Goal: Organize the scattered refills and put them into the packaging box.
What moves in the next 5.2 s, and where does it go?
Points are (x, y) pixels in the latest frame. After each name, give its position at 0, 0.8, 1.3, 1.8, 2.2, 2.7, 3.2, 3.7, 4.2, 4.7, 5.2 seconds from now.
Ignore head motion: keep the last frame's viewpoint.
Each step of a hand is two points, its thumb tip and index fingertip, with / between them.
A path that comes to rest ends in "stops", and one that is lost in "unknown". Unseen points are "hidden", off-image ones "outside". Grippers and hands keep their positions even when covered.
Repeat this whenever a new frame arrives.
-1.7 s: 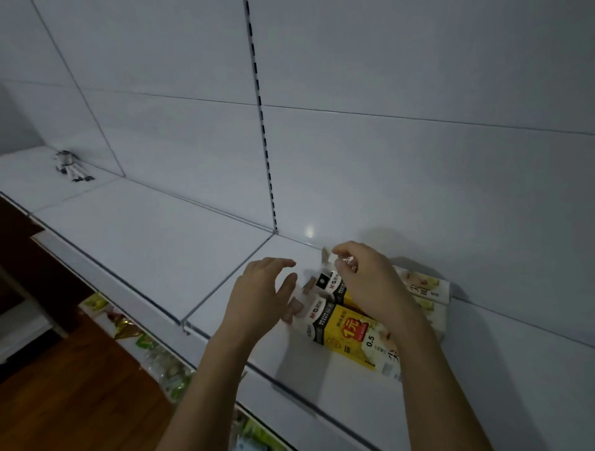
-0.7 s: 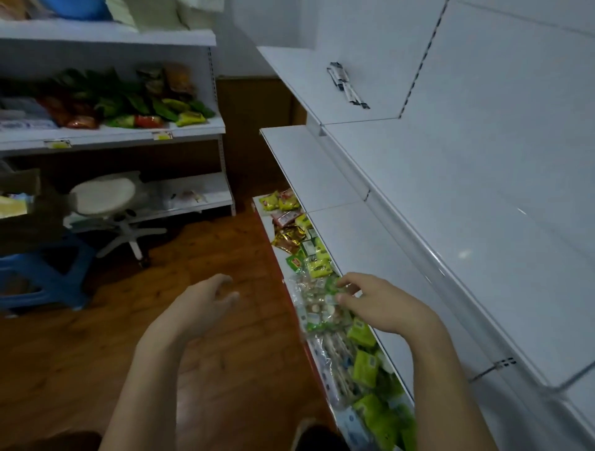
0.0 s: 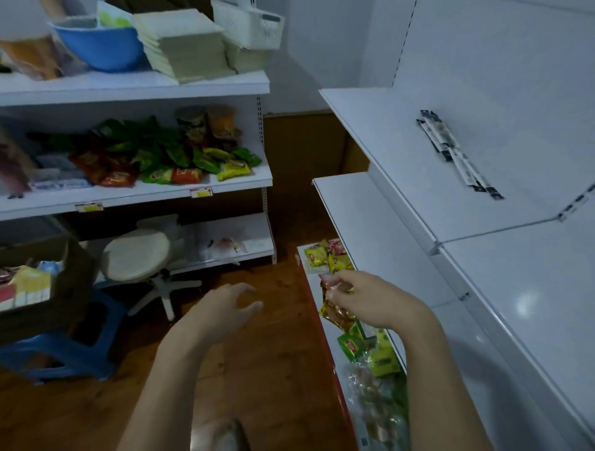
bunch of packaged pen refills: (438, 141) (438, 141) (438, 141) (437, 143) (430, 126) (411, 127) (407, 131) (405, 139) (408, 137) (407, 134) (405, 139)
left hand: (264, 301)/(258, 288) (307, 153)/(313, 151) (393, 117)/(398, 119) (432, 131)/(442, 135) (427, 108)/(433, 108) (401, 108)/(413, 105) (403, 123)/(408, 128) (405, 134)/(419, 132) (396, 125)/(414, 129) (402, 124)/(414, 126) (404, 125)/(415, 129)
right hand: (326, 288)/(323, 279) (328, 151)/(333, 155) (413, 134)/(410, 133) (436, 157)/(435, 154) (440, 139)/(440, 134) (424, 136)/(428, 129) (423, 129)/(420, 130) (421, 145)/(423, 141) (439, 166)/(457, 161) (453, 143)/(452, 145) (410, 142)/(412, 124)

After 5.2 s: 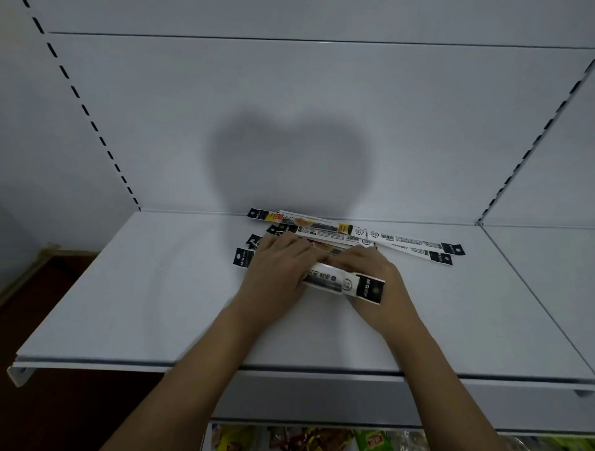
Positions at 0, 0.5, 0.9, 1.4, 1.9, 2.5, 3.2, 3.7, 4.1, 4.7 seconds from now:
bunch of packaged pen refills: (307, 273) (278, 259) (290, 259) (294, 272) (292, 279) (302, 276) (402, 381) outside outside outside
left hand: (304, 266)/(321, 258) (306, 259)/(285, 253) (304, 260)/(303, 236) (307, 280)/(303, 265) (301, 291)/(310, 267) (304, 293)/(302, 280) (430, 380)/(398, 383) outside outside outside
right hand: (340, 278)/(328, 260) (331, 271)/(332, 265) (351, 259)/(344, 257) (339, 255)/(323, 252) (350, 263)/(344, 258) (359, 249)/(343, 262) (488, 431)/(474, 426) unknown

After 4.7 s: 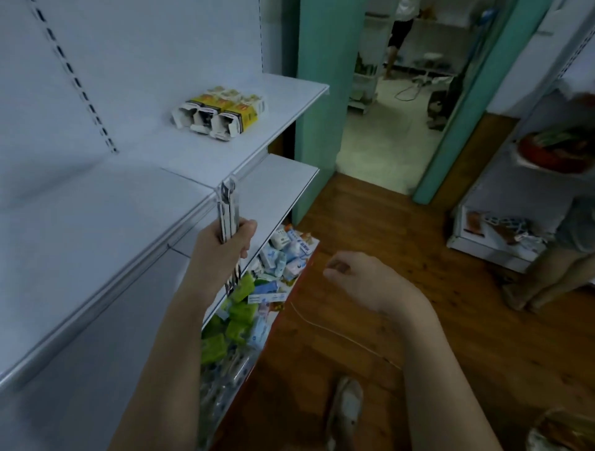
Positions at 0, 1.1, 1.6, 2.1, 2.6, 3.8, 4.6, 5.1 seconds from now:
bunch of packaged pen refills: (230, 234) (216, 83) (157, 61) (159, 77) (147, 31) (168, 6) (167, 14) (162, 23)
yellow and white refill box: (201, 104) (201, 104) (205, 103) (201, 106) (197, 82) (195, 78) (200, 74) (199, 72)
left hand: (254, 224)/(252, 239) (230, 76)/(229, 77) (146, 44)/(166, 53) (149, 60)/(162, 72) (140, 12)/(145, 19) outside/(173, 5) (170, 4)/(173, 22) (175, 19)/(169, 28)
right hand: (325, 266)/(323, 267) (253, 97)/(251, 103) (208, 84)/(198, 83) (209, 97)/(199, 98) (203, 71)/(183, 49) (203, 71)/(185, 53) (200, 68)/(187, 54) (198, 69)/(183, 54)

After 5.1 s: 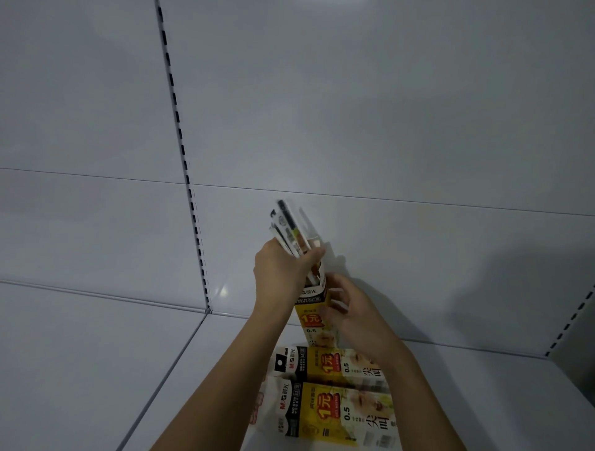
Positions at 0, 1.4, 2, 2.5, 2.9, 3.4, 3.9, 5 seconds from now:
yellow and white refill box: (314, 310) (298, 311) (326, 331) (337, 351) hidden hidden hidden hidden
left hand: (320, 245)/(308, 251) (303, 263)/(307, 256) (269, 298)/(273, 285) outside/(92, 432) outside unknown
right hand: (317, 305)/(315, 279) (300, 302)/(300, 272) (313, 333)/(305, 330) (158, 449)/(158, 440) outside outside outside outside

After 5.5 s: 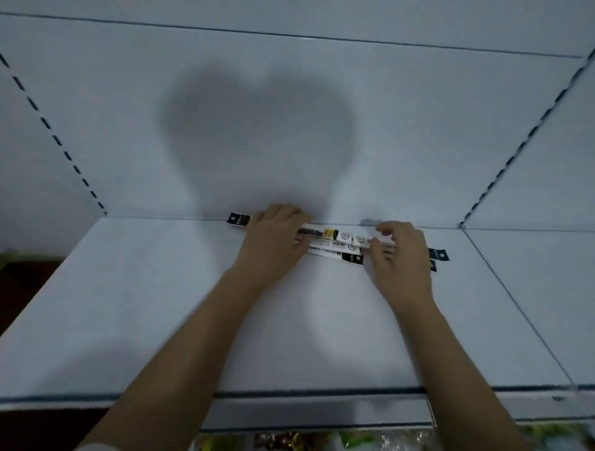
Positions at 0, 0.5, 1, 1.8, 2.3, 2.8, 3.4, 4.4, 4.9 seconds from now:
bunch of packaged pen refills: (311, 245) (304, 242) (300, 237) (306, 239) (293, 243) (298, 252) (298, 257) (327, 203) (358, 239)
left hand: (303, 239)/(303, 229) (298, 241)/(311, 232) (305, 228)/(304, 228) (300, 237)/(302, 234) (276, 247)/(286, 237) (326, 265)/(315, 250) (324, 269)/(314, 251) (342, 210)/(332, 210) (366, 250)/(377, 239)
right hand: (376, 242)/(376, 232) (373, 250)/(368, 237) (352, 262)/(350, 250) (358, 247)/(350, 243) (351, 257)/(344, 238) (353, 266)/(349, 257) (347, 267)/(345, 241) (401, 205)/(407, 178) (364, 226)/(369, 207)

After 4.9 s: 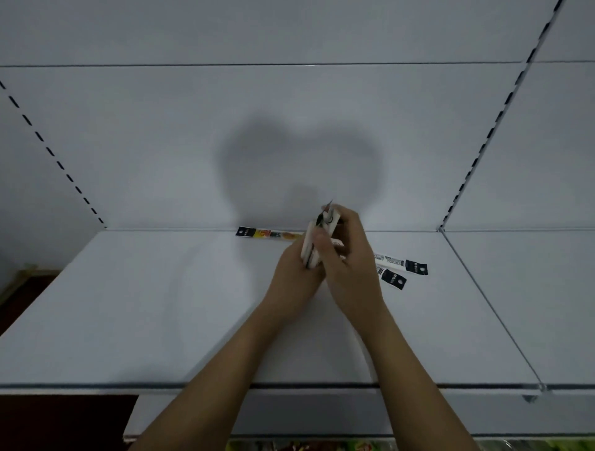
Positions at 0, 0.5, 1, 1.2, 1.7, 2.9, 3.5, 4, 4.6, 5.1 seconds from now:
bunch of packaged pen refills: (317, 242) (333, 287) outside outside outside outside outside outside outside outside
left hand: (328, 253)/(338, 242) (350, 308)/(346, 309) outside outside outside outside outside outside outside outside
right hand: (316, 228)/(321, 211) (395, 341)/(388, 352) outside outside outside outside outside outside outside outside

